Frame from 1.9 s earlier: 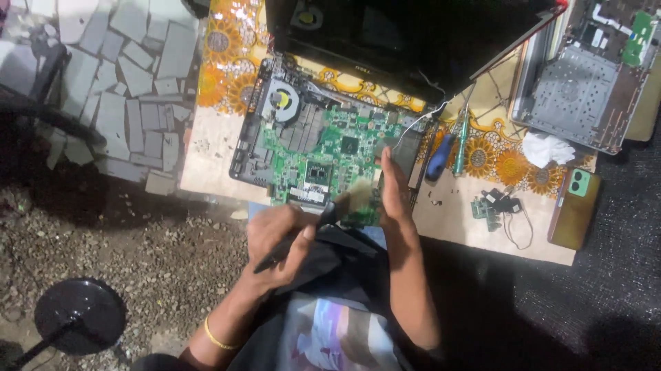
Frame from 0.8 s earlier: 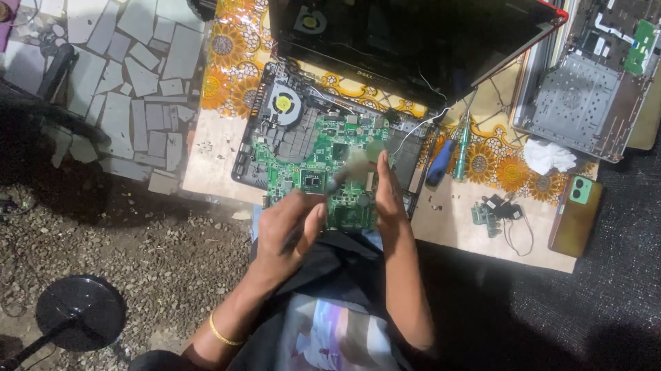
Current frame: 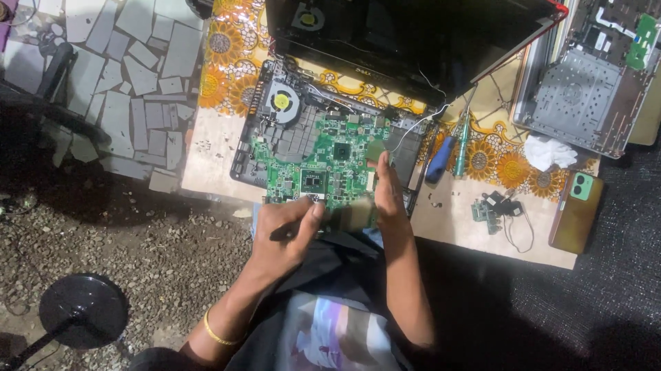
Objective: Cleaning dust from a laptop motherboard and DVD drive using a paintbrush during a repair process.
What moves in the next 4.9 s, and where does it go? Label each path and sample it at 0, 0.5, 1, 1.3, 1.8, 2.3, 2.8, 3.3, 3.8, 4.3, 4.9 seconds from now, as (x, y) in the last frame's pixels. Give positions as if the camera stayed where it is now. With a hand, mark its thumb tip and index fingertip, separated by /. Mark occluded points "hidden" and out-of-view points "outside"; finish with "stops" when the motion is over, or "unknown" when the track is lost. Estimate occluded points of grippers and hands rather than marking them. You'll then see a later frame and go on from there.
black-handled paintbrush: (328, 221) (350, 174) (340, 180) (323, 177) (332, 185) (315, 180) (293, 225) (284, 191) (275, 190) (272, 221) (269, 228)
green laptop motherboard: (325, 173) (323, 167) (323, 164) (334, 180) (324, 172) (329, 177) (322, 176) (324, 175) (325, 174) (332, 159) (329, 161)
left hand: (316, 209)/(316, 229) (347, 200)/(361, 182) (332, 212)/(341, 205) (310, 212)/(326, 201) (315, 220)/(328, 211) (306, 215)/(315, 205) (291, 226)/(295, 235) (278, 203)/(288, 202) (275, 200)/(281, 204) (267, 215)/(267, 236) (271, 216)/(263, 237)
right hand: (387, 152)/(369, 162) (382, 157)/(357, 154) (369, 155)/(357, 154) (384, 159)/(376, 151) (383, 157)/(362, 154) (387, 164)/(368, 165) (386, 156)/(363, 161) (387, 156)/(366, 158) (387, 162)/(368, 163) (387, 156)/(378, 158) (376, 159)/(374, 154)

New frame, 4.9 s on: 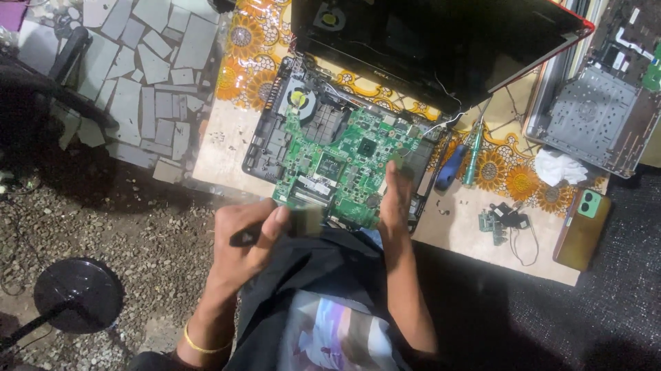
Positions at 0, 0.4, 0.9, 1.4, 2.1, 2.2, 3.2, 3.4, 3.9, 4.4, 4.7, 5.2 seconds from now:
black-handled paintbrush: (286, 224) (279, 191) (250, 164) (294, 191) (285, 204) (282, 182) (284, 198) (261, 217) (248, 211) (226, 195) (286, 190) (321, 217)
green laptop motherboard: (343, 163) (350, 158) (354, 158) (352, 161) (349, 161) (349, 161) (369, 172) (377, 183) (396, 191) (378, 182) (351, 163) (374, 143)
left hand: (289, 212)/(278, 232) (277, 194)/(284, 209) (243, 188)/(257, 180) (292, 208)/(294, 213) (271, 194)/(277, 209) (267, 186)/(275, 192) (267, 231)/(279, 215) (203, 242)/(229, 229) (188, 222)/(218, 221) (167, 224)/(193, 212) (286, 207)/(287, 200) (317, 231)/(320, 224)
right hand: (391, 164)/(387, 159) (394, 163)/(392, 157) (402, 163)/(390, 159) (395, 169)/(386, 166) (397, 172)/(382, 173) (397, 167)/(381, 168) (418, 169)/(418, 168) (413, 167)/(415, 164) (413, 172)/(398, 170) (409, 163)/(407, 157) (381, 167)/(376, 171) (401, 163)/(417, 175)

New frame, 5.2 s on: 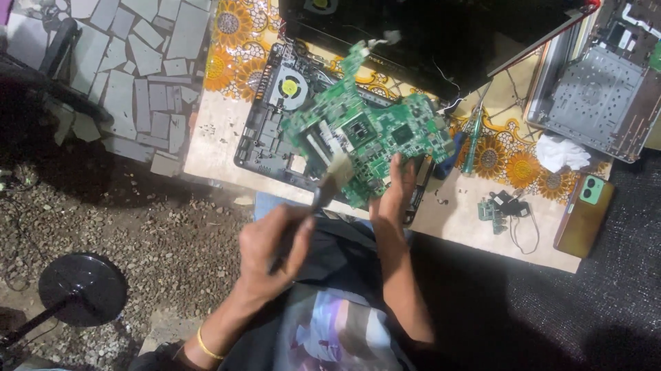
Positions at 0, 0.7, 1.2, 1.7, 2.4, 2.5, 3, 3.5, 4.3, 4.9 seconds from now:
black-handled paintbrush: (313, 209) (304, 184) (284, 155) (279, 178) (307, 191) (310, 193) (317, 210) (349, 220) (335, 182) (352, 176)
green laptop motherboard: (370, 130) (379, 124) (380, 125) (379, 126) (382, 126) (384, 125) (386, 129) (387, 128) (388, 130) (379, 137)
left hand: (309, 224)/(313, 217) (307, 197)/(309, 189) (280, 191)/(283, 166) (270, 193)/(278, 187) (296, 204)/(303, 197) (300, 210)/(309, 205) (310, 225)/(311, 229) (340, 237)/(336, 242) (329, 214)/(339, 206) (355, 211)/(358, 186)
right hand: (398, 149)/(415, 161) (383, 173)/(403, 166) (377, 185)/(380, 167) (386, 168)/(405, 157) (387, 170)/(404, 161) (388, 171)/(404, 162) (387, 160)/(394, 162) (402, 159)/(397, 155) (426, 169)/(404, 159) (422, 186)/(391, 188)

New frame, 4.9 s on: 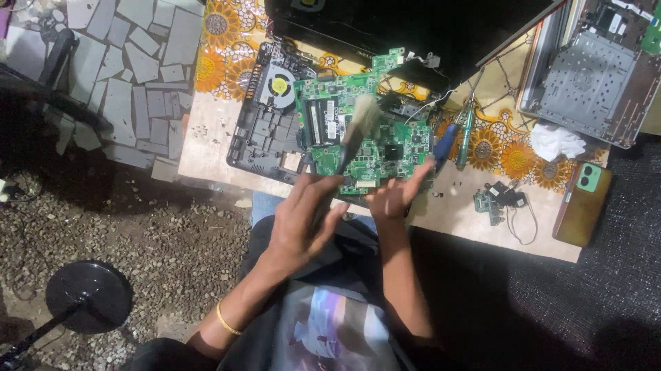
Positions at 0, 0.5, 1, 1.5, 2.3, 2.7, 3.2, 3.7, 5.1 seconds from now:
black-handled paintbrush: (340, 170) (374, 186) (373, 188) (379, 189) (383, 202) (382, 193) (326, 164) (327, 145) (229, 157)
green laptop motherboard: (372, 134) (356, 135) stops
left hand: (344, 204)/(346, 179) (366, 210)/(374, 192) (365, 210)/(371, 193) (372, 208)/(380, 198) (379, 221)/(385, 209) (379, 214)/(385, 201) (316, 186)/(324, 173) (323, 163)/(334, 153) (215, 179)/(237, 174)
right hand: (416, 181)/(386, 184) (450, 167)/(433, 137) (452, 156)/(438, 132) (440, 160)/(423, 153) (444, 164)/(428, 149) (450, 156)/(425, 149) (444, 170)/(407, 178) (440, 172)/(407, 183) (447, 174)/(409, 172)

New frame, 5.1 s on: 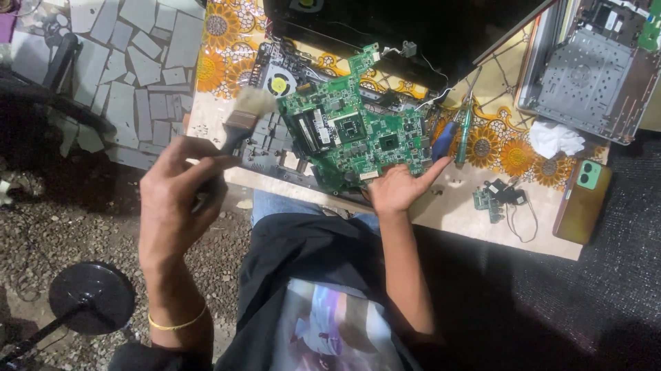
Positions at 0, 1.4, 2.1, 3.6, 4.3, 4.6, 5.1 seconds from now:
black-handled paintbrush: (228, 150) (326, 184) (315, 167) (317, 171) (295, 143) (311, 192) (307, 191)
left hand: (215, 172)/(236, 167) (324, 188)/(328, 197) (318, 189)/(322, 185) (311, 189)/(325, 182) (289, 162)/(299, 153) (309, 205)/(311, 205) (303, 216)/(303, 215)
right hand: (446, 169)/(408, 167) (452, 156)/(407, 154) (442, 168)/(412, 158) (436, 164)/(404, 174) (441, 166)/(410, 173) (449, 170)/(413, 181) (451, 173)/(414, 177)

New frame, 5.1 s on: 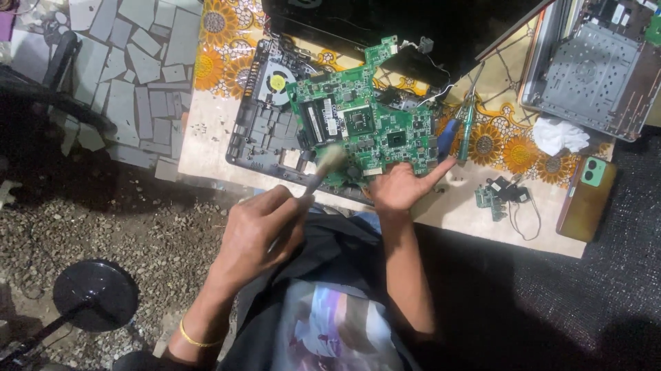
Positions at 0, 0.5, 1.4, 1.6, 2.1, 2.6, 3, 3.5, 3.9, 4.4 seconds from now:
black-handled paintbrush: (307, 193) (308, 203) (319, 200) (357, 198) (329, 184) (307, 181) (353, 202) (350, 205) (318, 193) (373, 169)
left hand: (302, 219)/(303, 218) (308, 228)/(316, 221) (319, 221)/(323, 214) (348, 221)/(355, 217) (331, 215)/(331, 207) (305, 200)/(315, 196) (353, 227)/(351, 227) (351, 228)/(351, 231) (321, 217)/(323, 217) (372, 187)/(382, 183)
right hand: (454, 172)/(416, 177) (443, 171)/(412, 169) (448, 168)/(410, 183) (448, 159)/(405, 173) (451, 161)/(404, 157) (452, 161)/(408, 177) (454, 160)/(409, 166) (453, 160)/(412, 179) (450, 163)/(410, 176) (455, 158)/(416, 153)

